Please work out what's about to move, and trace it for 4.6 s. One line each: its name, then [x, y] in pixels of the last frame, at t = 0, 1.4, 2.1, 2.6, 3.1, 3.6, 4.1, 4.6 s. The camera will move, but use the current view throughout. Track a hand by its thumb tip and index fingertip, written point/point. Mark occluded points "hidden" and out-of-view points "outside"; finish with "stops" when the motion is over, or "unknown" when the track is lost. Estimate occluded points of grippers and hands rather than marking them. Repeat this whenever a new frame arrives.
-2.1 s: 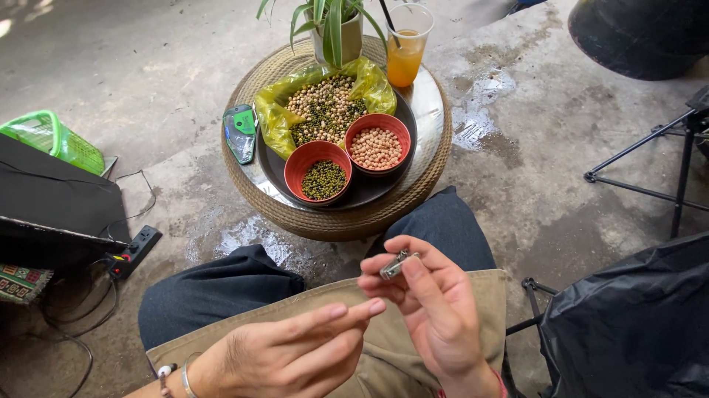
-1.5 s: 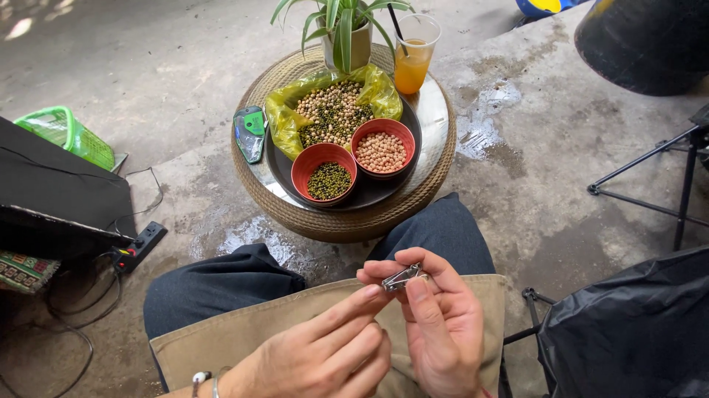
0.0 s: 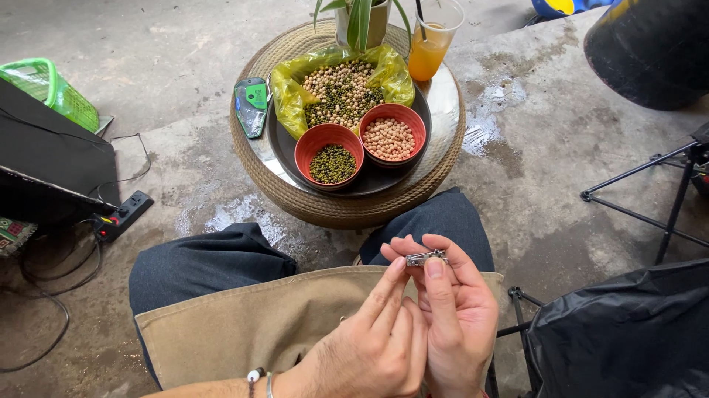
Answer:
silver nail clipper: [423, 259] [421, 266] [421, 271] [418, 275] [416, 277] [411, 282] [406, 284] [402, 290]
left hand: [409, 329]/[419, 297] [390, 341]/[395, 318] [373, 345]/[385, 314] [367, 344]/[370, 311] [362, 340]/[368, 311] [354, 345]/[359, 310] [346, 348]/[348, 312] [340, 345]/[342, 314]
right hand: [434, 264]/[422, 244] [436, 272]/[418, 250] [434, 276]/[414, 253] [430, 280]/[412, 257] [428, 280]/[412, 262] [423, 281]/[401, 265] [414, 285]/[392, 273] [415, 291]/[391, 277]

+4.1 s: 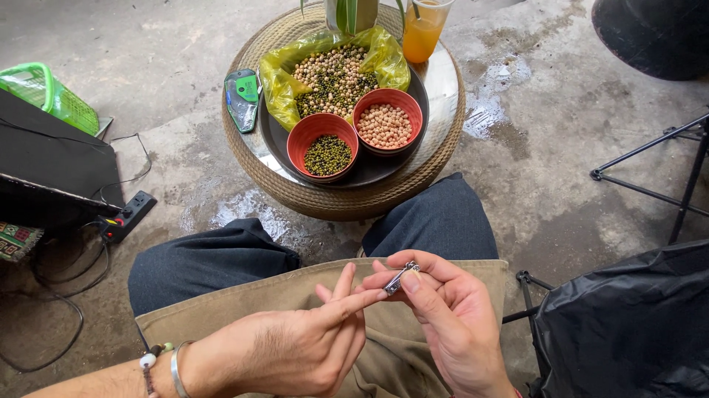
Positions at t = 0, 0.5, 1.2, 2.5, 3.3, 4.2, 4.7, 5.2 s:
silver nail clipper: [400, 277] [397, 283] [389, 288] [384, 292] [384, 215] [384, 249] [376, 249] [327, 248]
left hand: [341, 344]/[344, 307] [335, 341]/[337, 310] [322, 335]/[333, 299] [321, 342]/[330, 306] [346, 315]/[343, 300] [342, 237]/[337, 239] [292, 218]/[302, 208] [303, 268]/[318, 247]
right hand: [408, 278]/[386, 266] [409, 284]/[385, 270] [395, 289]/[375, 273] [387, 289]/[370, 280] [375, 220]/[375, 207] [377, 250]/[371, 238] [381, 246]/[364, 215] [300, 284]/[289, 235]

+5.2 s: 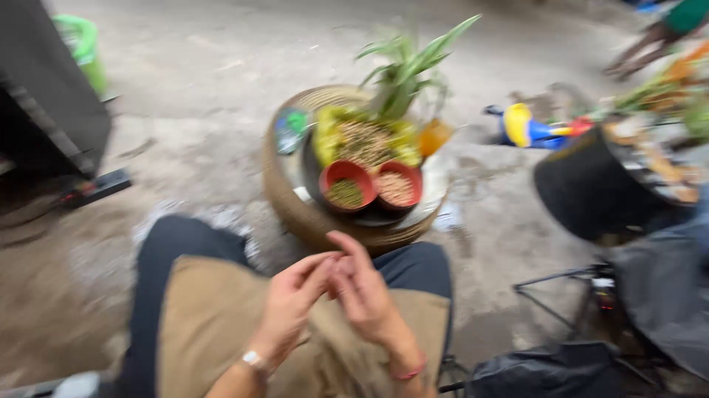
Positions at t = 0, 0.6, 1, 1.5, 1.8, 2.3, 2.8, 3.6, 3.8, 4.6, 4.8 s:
silver nail clipper: [345, 259] [299, 242] [298, 253] [304, 256] [308, 259] [307, 261] [308, 263] [315, 263] [317, 265] [320, 267] [315, 263]
left hand: [331, 265]/[341, 256] [288, 236]/[295, 227] [286, 237]/[300, 235] [294, 244]/[304, 237] [294, 250]/[305, 243] [300, 260]/[301, 243] [310, 268]/[297, 246] [314, 266]/[307, 244] [313, 268]/[306, 248] [312, 262]/[316, 254] [309, 258]/[313, 246]
right hand: [335, 273]/[332, 235] [321, 251]/[313, 237] [315, 267]/[311, 256] [324, 271]/[318, 263] [330, 267]/[322, 262] [331, 269]/[326, 265] [335, 271]/[329, 269] [339, 271]/[333, 271] [338, 272]/[334, 272] [341, 274]/[338, 274] [336, 270]/[330, 272]

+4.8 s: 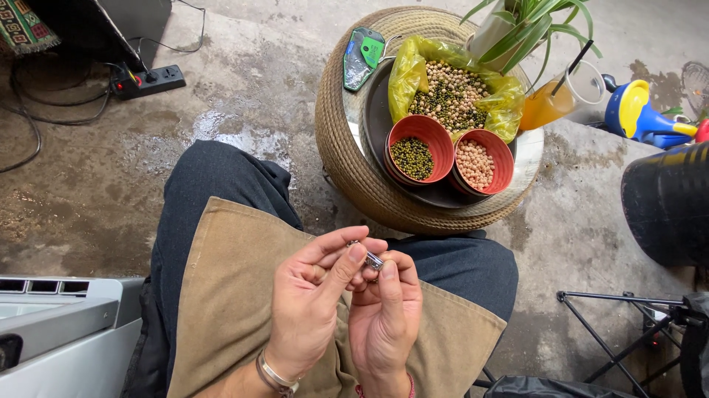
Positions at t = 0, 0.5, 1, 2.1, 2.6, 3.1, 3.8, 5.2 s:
left hand: [363, 252]/[370, 232] [365, 258]/[365, 240] [365, 255]/[372, 234] [361, 244]/[367, 229] [367, 250]/[376, 232] [365, 251]/[374, 238] [371, 253]/[379, 239] [370, 253]/[379, 244]
right hand: [390, 268]/[381, 266] [388, 269]/[382, 264] [387, 271]/[381, 268] [382, 266]/[377, 258] [377, 275]/[379, 270] [376, 277]/[377, 276] [377, 282]/[380, 275] [370, 284]/[377, 285]

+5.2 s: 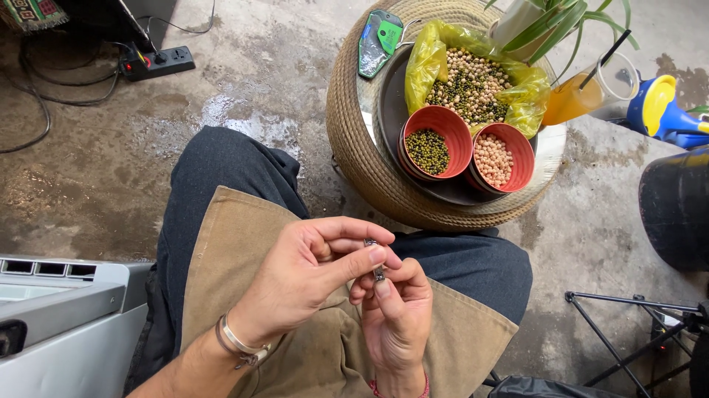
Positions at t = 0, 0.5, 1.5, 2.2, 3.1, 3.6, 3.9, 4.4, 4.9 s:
silver nail clipper: [376, 262] [378, 261] [373, 271] [370, 274] [367, 275] [367, 272] [367, 270] [367, 265] [367, 262]
left hand: [384, 254]/[394, 244] [387, 257]/[395, 244] [388, 275]/[399, 264] [382, 267]/[396, 261] [386, 280]/[400, 271] [385, 274]/[396, 271] [383, 271]/[396, 271] [381, 267]/[391, 255] [379, 270]/[393, 253]
right hand: [381, 283]/[388, 285] [384, 286]/[390, 284] [374, 298]/[386, 292] [369, 298]/[385, 293] [363, 301]/[381, 290] [359, 298]/[380, 285] [357, 296]/[383, 286] [361, 291]/[381, 272] [357, 291]/[382, 272]

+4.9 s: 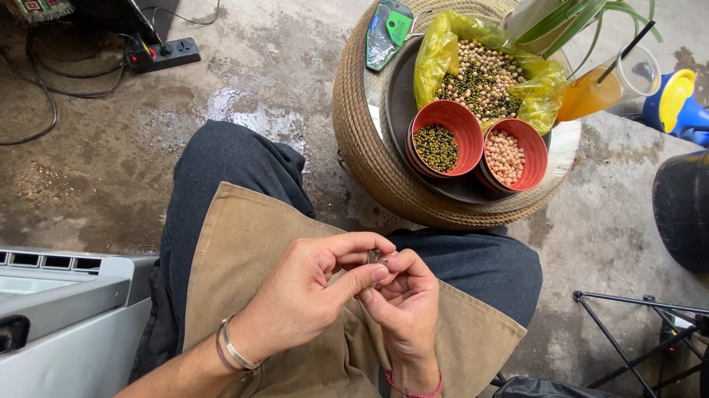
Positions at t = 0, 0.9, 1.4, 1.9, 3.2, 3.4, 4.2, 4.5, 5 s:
silver nail clipper: [373, 263] [324, 145] [352, 186] [393, 277] [397, 325] [395, 331] [394, 333] [393, 340] [398, 334]
left hand: [385, 272]/[400, 254] [324, 135]/[327, 124] [346, 180]/[353, 163] [382, 265]/[409, 250] [403, 314]/[429, 304] [407, 321]/[430, 313] [406, 321]/[430, 315] [407, 326]/[429, 323] [409, 319]/[426, 315]
right hand: [362, 292]/[388, 272] [388, 256]/[397, 257] [414, 267]/[418, 286] [407, 305]/[417, 299] [398, 325]/[397, 353] [400, 334]/[395, 361] [403, 333]/[392, 362] [406, 326]/[390, 365] [407, 340]/[401, 361]

